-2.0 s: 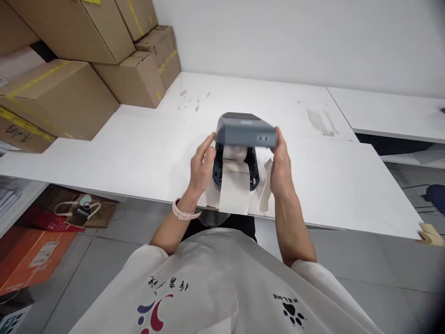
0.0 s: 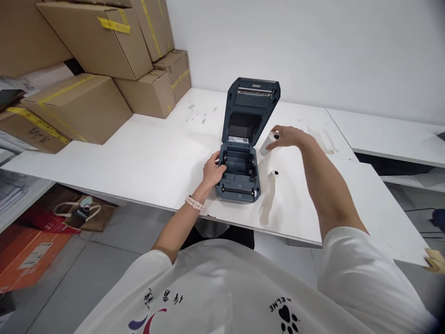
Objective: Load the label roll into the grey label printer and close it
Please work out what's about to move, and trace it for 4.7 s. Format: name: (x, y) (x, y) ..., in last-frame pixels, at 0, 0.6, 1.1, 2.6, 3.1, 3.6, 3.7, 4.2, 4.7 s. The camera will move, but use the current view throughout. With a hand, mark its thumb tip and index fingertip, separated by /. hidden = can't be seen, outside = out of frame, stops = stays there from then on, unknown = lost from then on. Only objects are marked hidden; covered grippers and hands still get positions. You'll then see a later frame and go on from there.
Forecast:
grey label printer: (241, 153) (241, 153) (241, 153) (241, 153) (241, 153) (241, 151) (241, 151) (241, 169) (240, 169)
small narrow label roll: (273, 176) (274, 174) (253, 153) (237, 167) stops
left hand: (223, 168)/(223, 151) (223, 168)/(223, 151) (223, 168)/(223, 151) (230, 166)/(223, 150) (232, 164)/(223, 150) (227, 175)/(219, 164) (216, 175)/(213, 167) (225, 172)/(218, 159) (231, 178)/(224, 164)
right hand: (268, 147)/(272, 133) (279, 174)/(275, 166) (256, 160)/(255, 159) (239, 195)/(233, 189) (241, 195)/(236, 192) (272, 93)/(268, 85) (282, 80)/(262, 85) (254, 178)/(261, 159) (254, 179)/(264, 164)

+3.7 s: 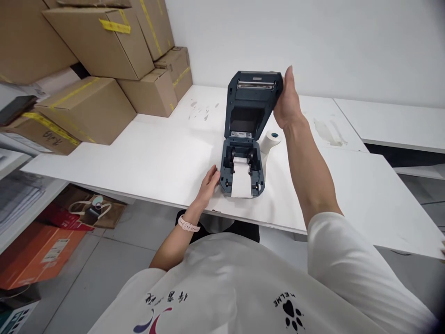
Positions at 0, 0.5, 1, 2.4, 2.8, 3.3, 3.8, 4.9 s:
grey label printer: (243, 146) (244, 163) (244, 164) (246, 161) (245, 148) (242, 141) stops
small narrow label roll: (240, 162) (240, 162) (240, 162) (240, 162) (240, 162) (239, 160) (261, 161) (285, 153)
left hand: (219, 170)/(216, 163) (228, 166)/(220, 154) (234, 172)/(227, 160) (215, 169)/(221, 159) (232, 159)/(225, 139) (228, 162)/(221, 140) stops
right hand: (283, 70)/(263, 76) (257, 172)/(264, 152) (257, 173)/(267, 158) (262, 182)/(274, 161) (259, 127)/(280, 95) (242, 149)/(236, 149) (263, 167)/(253, 159) (270, 147)/(269, 138)

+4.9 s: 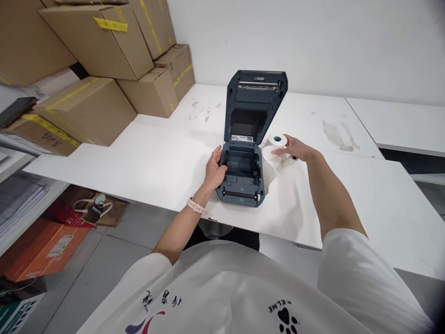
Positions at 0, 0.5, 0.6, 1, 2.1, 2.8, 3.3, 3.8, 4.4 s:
large wide label roll: (276, 145) (262, 140) (248, 150) (260, 157) (241, 179) (244, 159) (243, 164) stops
right hand: (272, 152)/(272, 142) (264, 151)/(257, 139) (252, 163)/(241, 151) (267, 171)/(250, 145) (233, 187)/(225, 182) (247, 169)/(244, 151) (245, 172)/(241, 156) (249, 195)/(241, 187) (292, 57)/(269, 67)

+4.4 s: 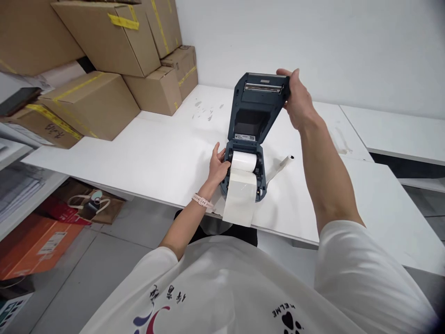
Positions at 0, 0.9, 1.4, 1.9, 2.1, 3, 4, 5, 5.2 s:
grey label printer: (246, 148) (248, 147) (247, 148) (247, 153) (247, 163) (253, 158) (249, 161) (247, 166) (248, 166)
left hand: (229, 164)/(218, 143) (265, 208)/(256, 175) (258, 207)/(256, 181) (256, 210)/(256, 191) (254, 205)/(256, 191) (250, 166)/(255, 162) (205, 159)/(208, 157) (231, 195)/(219, 184) (240, 207)/(236, 217)
right hand: (298, 63)/(275, 71) (302, 78)/(279, 82) (302, 81)/(278, 82) (295, 118)/(279, 107) (286, 153)/(278, 132) (290, 142)/(279, 123) (276, 172)/(266, 155) (261, 186)/(254, 179) (263, 187)/(253, 180)

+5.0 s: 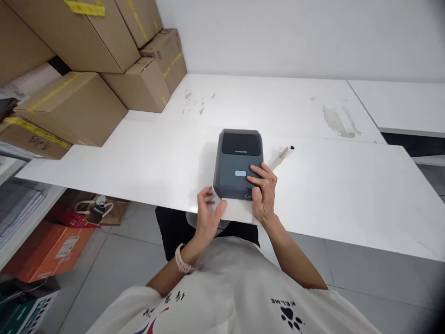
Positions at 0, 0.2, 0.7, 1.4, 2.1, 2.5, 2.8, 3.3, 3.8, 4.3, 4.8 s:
grey label printer: (239, 164) (241, 165) (239, 172) (239, 164) (239, 165) (239, 160) (239, 141) stops
large wide label roll: hidden hidden hidden hidden hidden hidden (238, 156) (236, 155) (296, 126) (273, 131) (269, 132)
left hand: (224, 196)/(213, 185) (235, 209)/(232, 219) (225, 212)/(223, 218) (226, 192)/(214, 171) (217, 191)/(213, 171) (213, 173)/(214, 152) (221, 159)/(218, 144) (222, 162)/(224, 147) stops
right hand: (256, 186)/(248, 179) (258, 187)/(247, 179) (244, 182)/(240, 174) (239, 186)/(240, 173) (265, 193)/(266, 174) (272, 182)/(282, 150) (270, 102)/(299, 58) (229, 164)/(227, 147) (285, 143)/(289, 108) (266, 135)/(274, 123) (289, 157)/(287, 149)

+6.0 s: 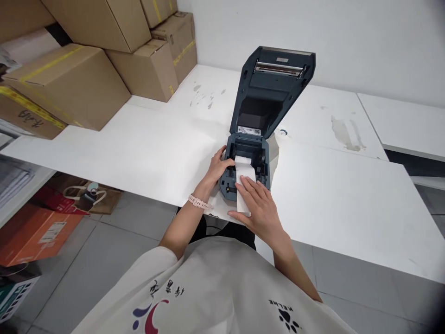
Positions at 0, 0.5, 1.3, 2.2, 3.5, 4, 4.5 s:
grey label printer: (250, 145) (250, 145) (250, 145) (248, 165) (248, 169) (249, 171) (251, 164)
left hand: (234, 162)/(230, 145) (237, 161)/(231, 144) (237, 186)/(225, 162) (228, 177)/(222, 164) (245, 216)/(244, 217) (241, 206)/(244, 218) (241, 208)/(244, 214)
right hand: (231, 208)/(233, 181) (235, 201)/(230, 182) (262, 192)/(268, 159) (262, 182)/(258, 161) (252, 186)/(248, 179) (271, 200)/(270, 170) (295, 155)/(315, 105)

